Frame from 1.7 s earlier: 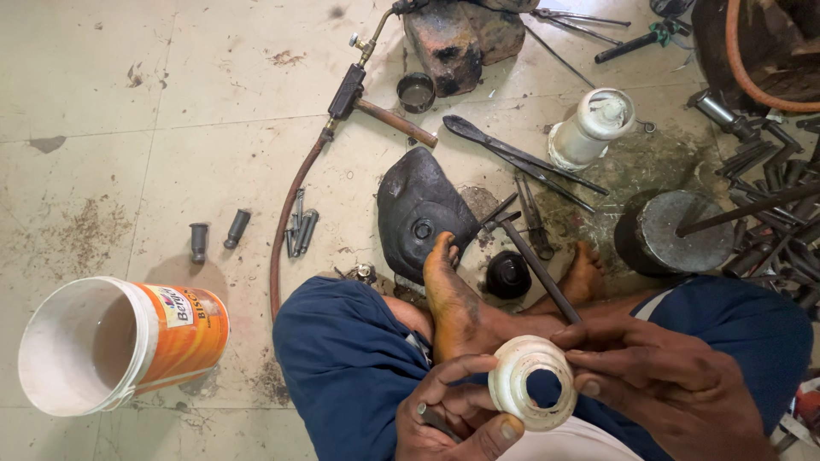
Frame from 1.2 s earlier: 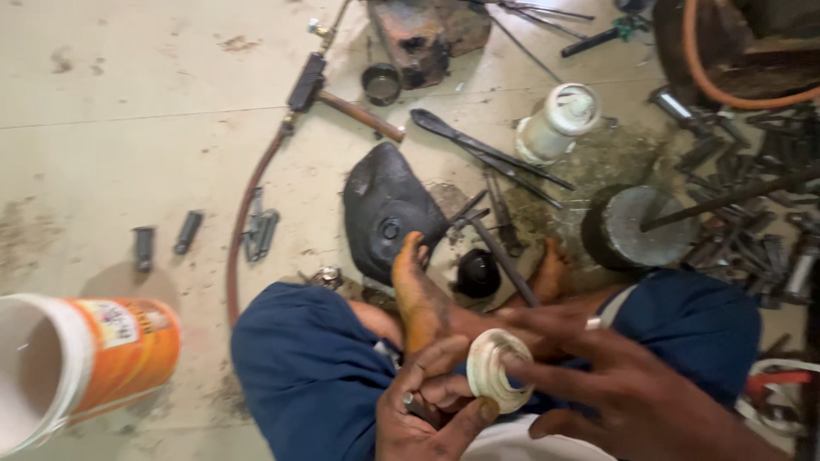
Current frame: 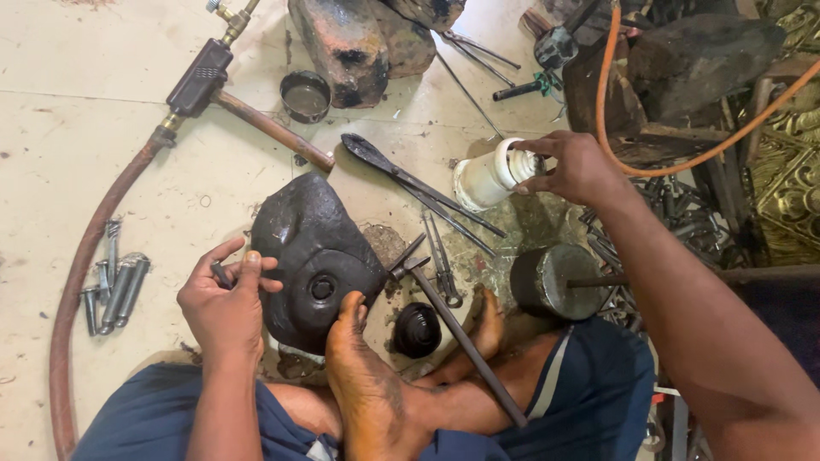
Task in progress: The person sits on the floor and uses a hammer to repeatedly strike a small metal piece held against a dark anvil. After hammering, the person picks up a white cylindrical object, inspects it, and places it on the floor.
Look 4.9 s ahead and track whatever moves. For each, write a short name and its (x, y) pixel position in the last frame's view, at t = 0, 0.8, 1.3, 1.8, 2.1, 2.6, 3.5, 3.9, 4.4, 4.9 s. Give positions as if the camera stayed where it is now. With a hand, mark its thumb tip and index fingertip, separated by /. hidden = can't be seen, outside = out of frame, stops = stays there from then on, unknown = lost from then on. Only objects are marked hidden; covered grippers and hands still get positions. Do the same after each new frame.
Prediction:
right hand: (523, 194)/(516, 142) (524, 189)/(515, 138) (526, 192)/(517, 140) (538, 192)/(550, 124) (514, 190)/(546, 125) (518, 184)/(544, 127) (525, 194)/(549, 130) (533, 195)/(556, 139) (524, 195)/(524, 129) (527, 188)/(517, 124)

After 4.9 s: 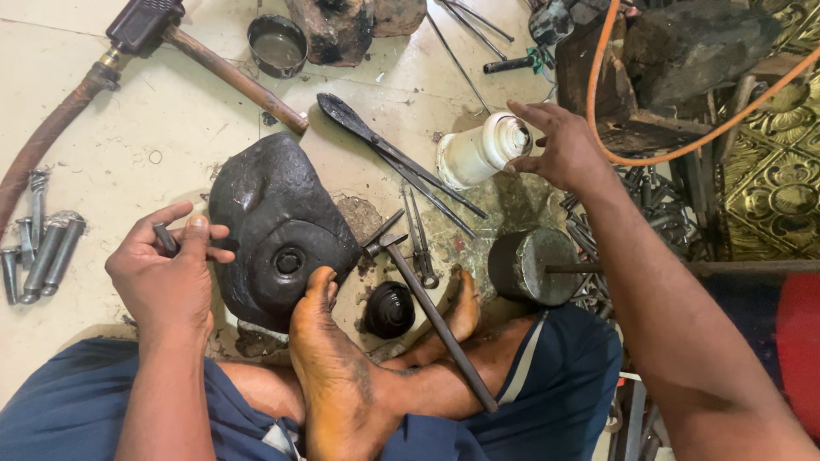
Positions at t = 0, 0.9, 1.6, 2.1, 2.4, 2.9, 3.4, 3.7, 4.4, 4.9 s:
white ridged dome cap with a hole: (509, 137) (517, 139) (507, 313) (527, 442) outside (525, 446) (496, 336) (522, 298) (514, 135) (507, 130)
small dark metal punch: (168, 241) (161, 236) (169, 264) stops
left hand: (204, 219)/(194, 205) (172, 246)/(158, 228) (224, 261)/(202, 238) outside/(502, 355) outside/(508, 382) outside/(505, 379) (484, 376)/(467, 307) (498, 337)/(491, 272) (420, 339)/(419, 283) (414, 331)/(413, 278)
right hand: (513, 170)/(510, 101) (514, 173)/(528, 83) (518, 362)/(523, 215) outside/(566, 355) outside/(593, 371) outside/(580, 382) (485, 382)/(515, 297) (491, 338)/(531, 258) (497, 157)/(527, 131) (485, 152)/(523, 114)

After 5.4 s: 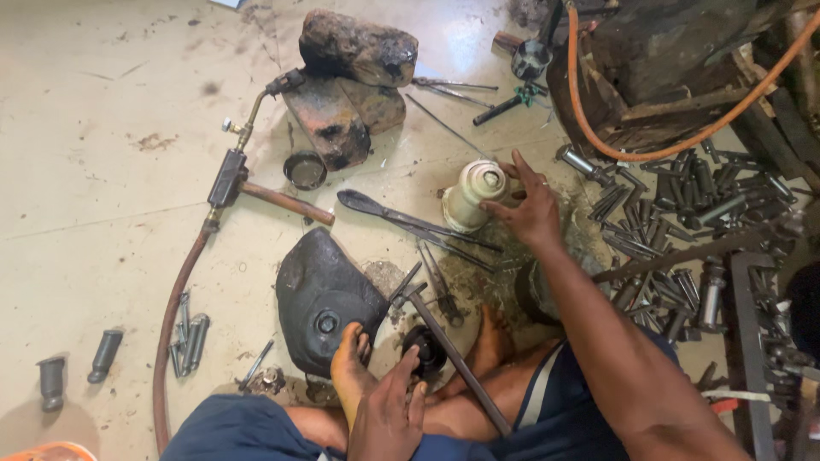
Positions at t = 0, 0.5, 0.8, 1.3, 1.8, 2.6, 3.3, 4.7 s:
left hand: (421, 385)/(413, 345) (354, 336)/(370, 338) (355, 332)/(366, 331) (418, 387)/(410, 348) (414, 384)/(409, 346) (462, 246)/(442, 175) (474, 222)/(461, 167) (477, 222)/(467, 163)
right hand: (484, 208)/(520, 150) (482, 203)/(522, 151) (480, 200)/(522, 152) (476, 204)/(516, 153) (475, 205)/(514, 154) (479, 239)/(534, 170) (482, 216)/(505, 177) (482, 216)/(500, 178)

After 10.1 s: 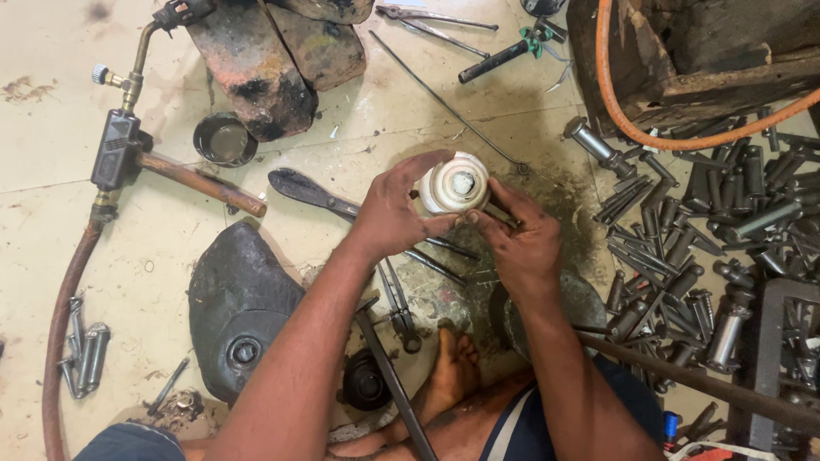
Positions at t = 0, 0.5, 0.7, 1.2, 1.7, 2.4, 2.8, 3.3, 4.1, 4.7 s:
white ridged dome cap with a hole: (459, 183) (460, 186) (459, 185) (457, 180) (457, 180) (471, 179) (477, 181) (478, 179) stops
left hand: (456, 224)/(449, 153) (458, 224)/(448, 153) (455, 224)/(444, 151) (393, 321)/(368, 231) (313, 430)/(299, 393) (312, 421)/(315, 392) (318, 395)/(316, 365) (320, 375)/(318, 348) (317, 393)/(317, 363) (319, 398)/(314, 365)
right hand: (474, 216)/(486, 181) (474, 215)/(500, 175) (481, 211)/(514, 168) (496, 197)/(535, 159) (440, 215)/(514, 128) (447, 210)/(523, 122) (453, 212)/(527, 122) (454, 211)/(530, 122) stops

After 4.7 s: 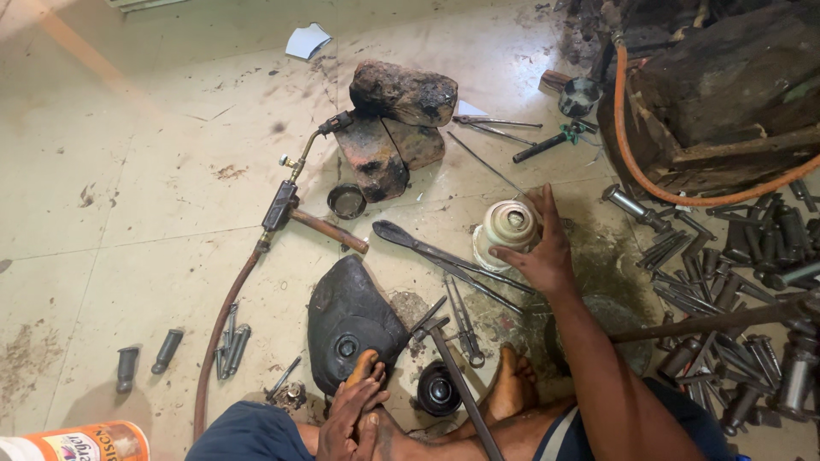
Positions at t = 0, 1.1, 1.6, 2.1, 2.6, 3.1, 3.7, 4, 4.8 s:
white ridged dome cap with a hole: (511, 223) (507, 226) (503, 224) (500, 224) (502, 218) (500, 218) stops
left hand: (372, 417)/(371, 388) (367, 416)/(370, 385) (364, 416)/(363, 381) (360, 415)/(359, 379) (361, 410)/(359, 378) (358, 409)/(358, 374) stops
right hand: (494, 250)/(550, 184) (491, 250)/(545, 185) (487, 249)/(542, 186) (486, 246)/(540, 186) (488, 240)/(534, 188) (485, 241)/(531, 182) (482, 246)/(530, 180) (484, 247)/(532, 181) (485, 233)/(533, 176)

